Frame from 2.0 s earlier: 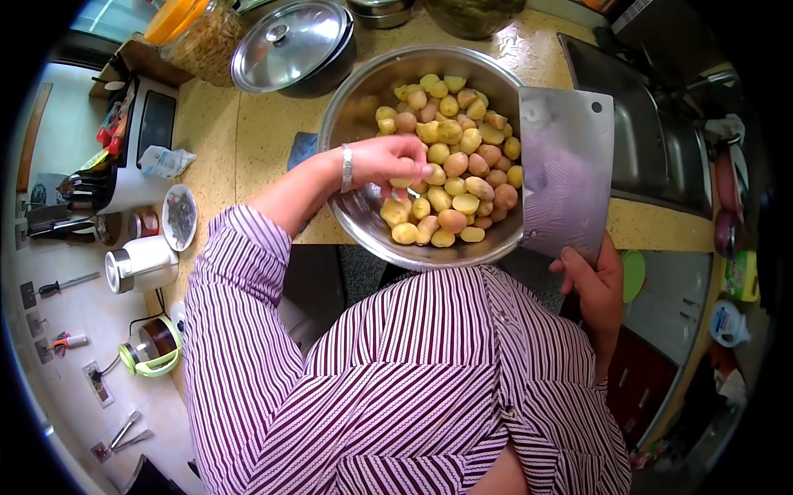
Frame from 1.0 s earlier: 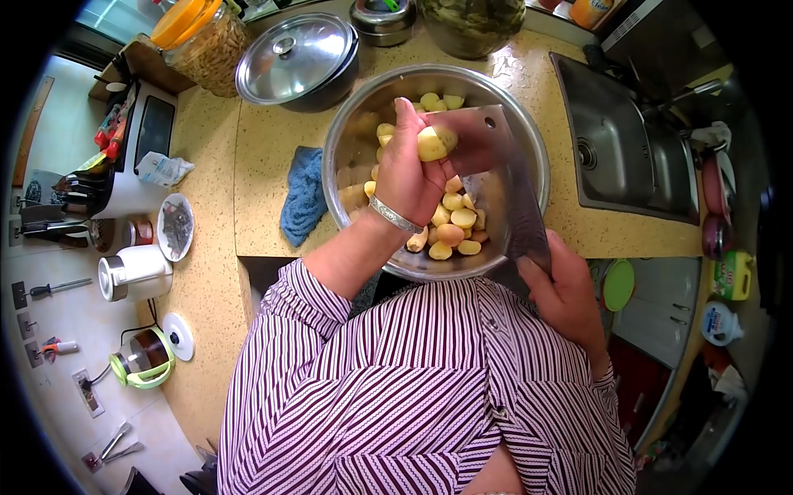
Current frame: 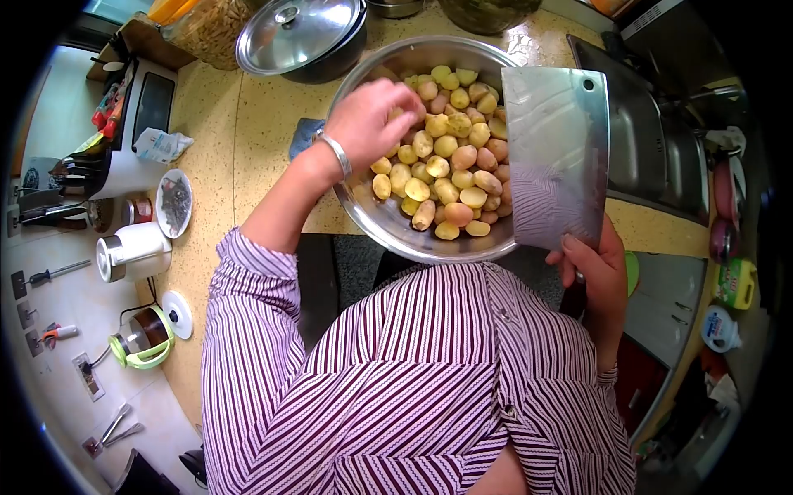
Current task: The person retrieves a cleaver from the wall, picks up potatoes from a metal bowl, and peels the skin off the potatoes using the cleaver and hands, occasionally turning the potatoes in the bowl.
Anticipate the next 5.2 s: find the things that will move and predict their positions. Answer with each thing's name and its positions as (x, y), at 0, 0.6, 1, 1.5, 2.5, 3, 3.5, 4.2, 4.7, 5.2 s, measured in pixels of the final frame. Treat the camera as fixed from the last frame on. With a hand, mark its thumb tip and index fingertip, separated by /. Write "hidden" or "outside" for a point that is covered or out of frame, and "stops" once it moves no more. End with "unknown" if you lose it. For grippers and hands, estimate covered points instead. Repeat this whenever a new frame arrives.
steel cleaver: (556, 167) (563, 179) (541, 180) (523, 177) (506, 169) (572, 174) (568, 181) (527, 168) (512, 173) (512, 160)
oblong yellow potato: (400, 179) (418, 149) (433, 124) (454, 119) (447, 136) hidden hidden hidden hidden hidden
small yellow potato: hidden hidden hidden hidden hidden hidden hidden (416, 114) (440, 120) (453, 115)
left hand: (414, 122)/(411, 108) (412, 219)/(411, 196) (421, 94)/(454, 112) (430, 84)/(482, 101) (458, 119)/(466, 88) (423, 120)/(427, 98) (427, 213)/(441, 193) (407, 85)/(430, 92) (414, 76)/(470, 91) (450, 83)/(473, 76)
right hand: (571, 238)/(563, 207) (575, 251)/(568, 221) (556, 263)/(551, 233) (547, 259)/(542, 230) (533, 238)/(520, 211) (580, 234)/(572, 210) (577, 244)/(569, 218) (548, 252)/(543, 219) (543, 253)/(538, 222) (539, 241)/(530, 209)

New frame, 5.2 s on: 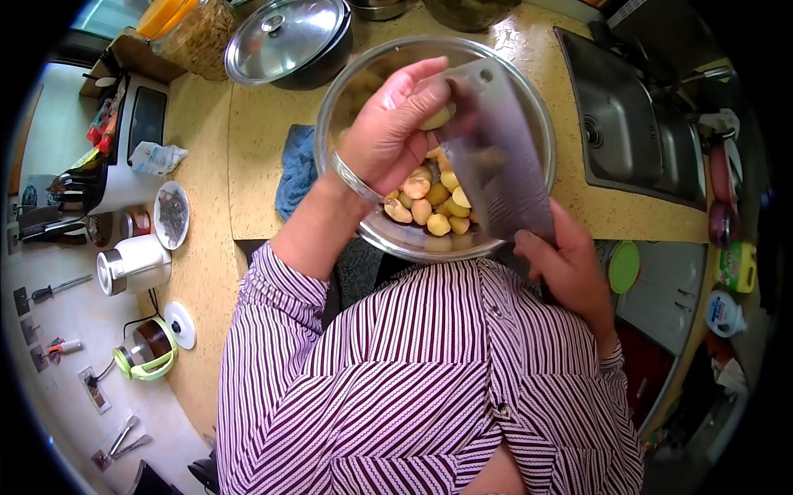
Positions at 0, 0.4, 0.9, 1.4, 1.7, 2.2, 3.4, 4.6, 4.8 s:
steel cleaver: (498, 156) (556, 152) (555, 166) (525, 177) (505, 170) (507, 171) (541, 155) (502, 169) (505, 167)
small yellow potato: (435, 115) (394, 93) hidden hidden hidden hidden hidden hidden hidden
small pale yellow potato: hidden hidden hidden (398, 129) (424, 124) (433, 116) hidden hidden hidden
small tan potato: hidden hidden hidden (386, 155) (418, 153) (426, 149) hidden (429, 121) (432, 117)
left hand: (429, 84)/(453, 75) (404, 92)/(409, 75) (413, 168)/(434, 154) (390, 94)/(422, 122) (405, 101)/(442, 102) (408, 93)/(450, 88) (410, 101)/(412, 79) (409, 91)/(448, 90) (412, 88)/(445, 82)
right hand: (528, 236)/(519, 205) (571, 225)/(563, 192) (570, 239)/(563, 207) (549, 256)/(542, 223) (537, 256)/(529, 228) (539, 258)/(534, 231) (559, 227)/(550, 195) (537, 251)/(531, 222) (538, 251)/(533, 226)

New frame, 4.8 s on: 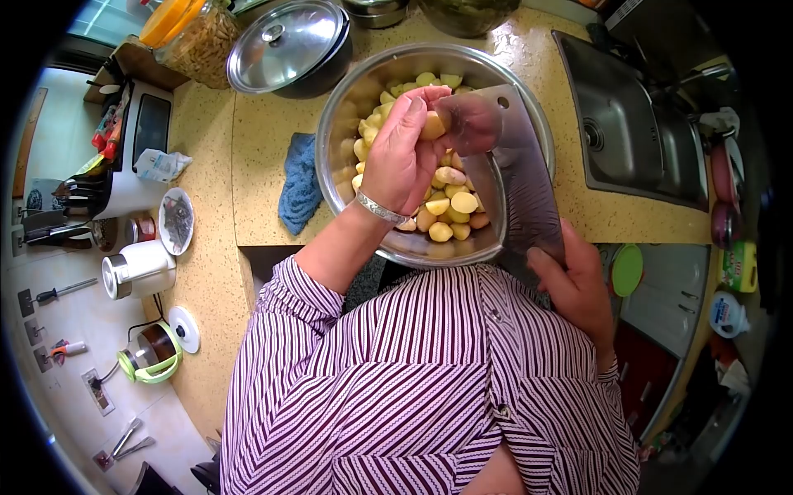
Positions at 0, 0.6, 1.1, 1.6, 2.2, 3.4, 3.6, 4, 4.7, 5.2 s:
steel cleaver: (504, 173) (504, 169) (502, 163) (541, 166) (561, 176) (559, 181) (557, 180) (565, 183) (574, 184) (552, 180)
small tan potato: (432, 125) (435, 120) (410, 116) hidden hidden hidden hidden hidden hidden hidden
small pinkish potato: hidden hidden hidden hidden hidden hidden hidden hidden (470, 148) (460, 114)
small yellow potato: hidden hidden hidden hidden hidden hidden hidden hidden (465, 179) (446, 127)
small yellow potato: hidden hidden hidden hidden hidden hidden hidden hidden (447, 171) (428, 142)
left hand: (412, 98)/(445, 91) (416, 90)/(445, 78) (418, 129)/(432, 85) (453, 182)/(470, 173) (412, 178)/(431, 164) (414, 151)/(426, 144) (443, 180)/(446, 171) (478, 183)/(457, 174) (475, 130)/(487, 159) (437, 100)/(453, 98)
right hand: (537, 255)/(532, 230) (530, 250)/(525, 224) (534, 234)/(524, 205) (561, 232)/(551, 204) (575, 242)/(568, 216) (573, 251)/(567, 223) (572, 251)/(567, 222) (579, 254)/(572, 224) (584, 252)/(577, 224) (568, 254)/(566, 216)

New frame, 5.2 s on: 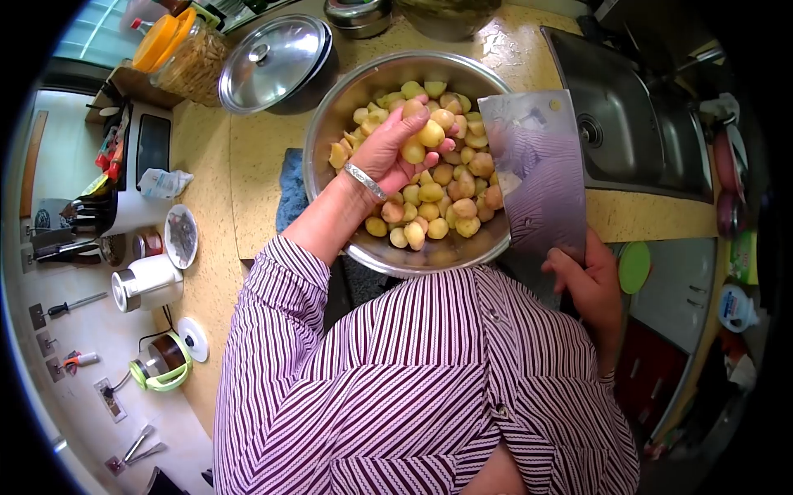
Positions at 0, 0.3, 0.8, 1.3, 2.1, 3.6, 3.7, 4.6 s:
steel cleaver: (538, 179) (527, 179) (517, 170) (508, 168) (521, 164) (513, 168) (519, 167) (488, 170)
small tan potato: (415, 113) (400, 108) (418, 110) (429, 105) (443, 97) (437, 115) hidden hidden
small pinkish potato: (442, 120) (426, 111) hidden hidden hidden (425, 145) (411, 137) (403, 124)
left hand: (418, 108)/(436, 104) (413, 109)/(415, 91) (397, 87)/(411, 88) (401, 97)/(415, 96) (406, 94)/(426, 82) (430, 105)/(437, 89) (410, 99)/(418, 87) (389, 89)/(427, 90)
right hand: (557, 253)/(555, 215) (549, 252)/(547, 212) (540, 250)/(540, 217) (534, 245)/(533, 219) (542, 245)/(543, 219) (534, 235)/(525, 208) (536, 233)/(531, 202) (518, 249)/(512, 217)

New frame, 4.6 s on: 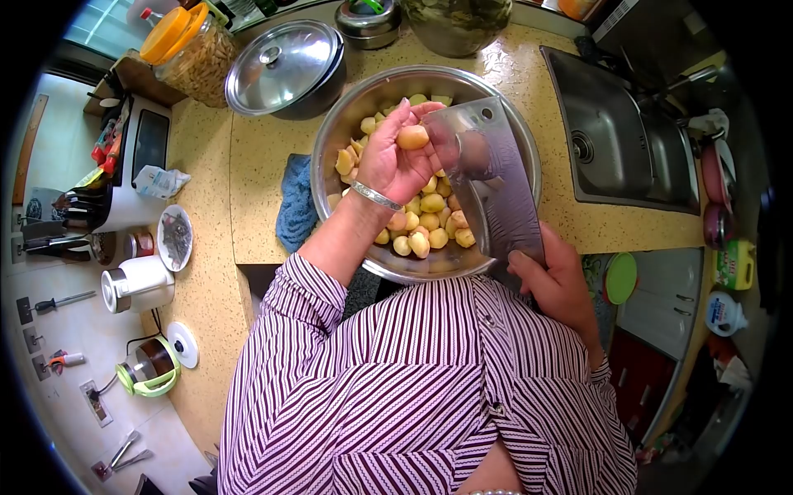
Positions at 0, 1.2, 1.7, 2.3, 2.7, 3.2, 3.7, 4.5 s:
steel cleaver: (491, 183) (483, 175) (520, 173) (528, 182) (487, 181) (485, 183) (488, 179) (544, 190)
knobbly yellow potato: hidden hidden (396, 173) (414, 172) (412, 129) (424, 133) (420, 159) hidden
left hand: (401, 103)/(437, 106) (431, 125)/(441, 100) (407, 129)/(409, 122) (408, 180)/(411, 169) (391, 95)/(423, 119) (395, 92)/(443, 115) (435, 132)/(443, 118) (451, 203)/(471, 192)
right hand: (517, 256)/(511, 227) (514, 233)/(501, 213) (540, 235)/(531, 206) (547, 247)/(537, 222) (519, 253)/(512, 228) (517, 252)/(508, 226) (522, 240)/(509, 218) (558, 248)/(550, 223)

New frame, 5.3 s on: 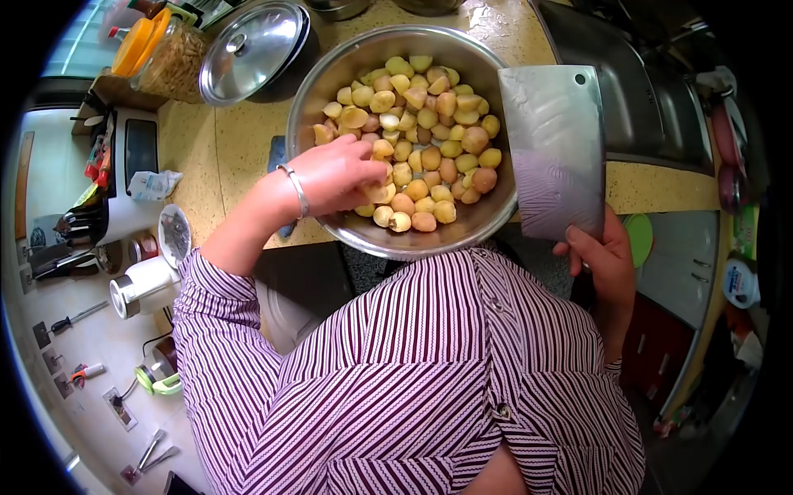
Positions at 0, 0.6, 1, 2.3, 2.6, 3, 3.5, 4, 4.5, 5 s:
steel cleaver: (555, 160) (504, 157) (495, 158) (477, 152) (470, 157) (462, 155) (468, 159) (527, 150) (524, 158) (590, 156)
round yellow potato: (380, 191) (399, 150) (405, 147) (372, 114) (378, 116) (381, 116) (380, 130) hidden hidden hidden
left hand: (356, 196)/(373, 180) (381, 100)/(418, 93) (394, 99)/(431, 86) (341, 71)/(385, 64) (342, 66)/(396, 64) (346, 70)/(398, 62) (387, 102)/(396, 65) (388, 208)/(390, 187) (387, 221)/(391, 212) (402, 183)/(409, 173)
right hand: (575, 228)/(566, 200) (541, 247)/(536, 213) (537, 246)/(530, 213) (519, 242)/(507, 204) (516, 243)/(504, 205) (507, 238)/(496, 199) (516, 227)/(498, 201) (556, 223)/(543, 188) (552, 229)/(541, 199) (600, 244)/(595, 202)

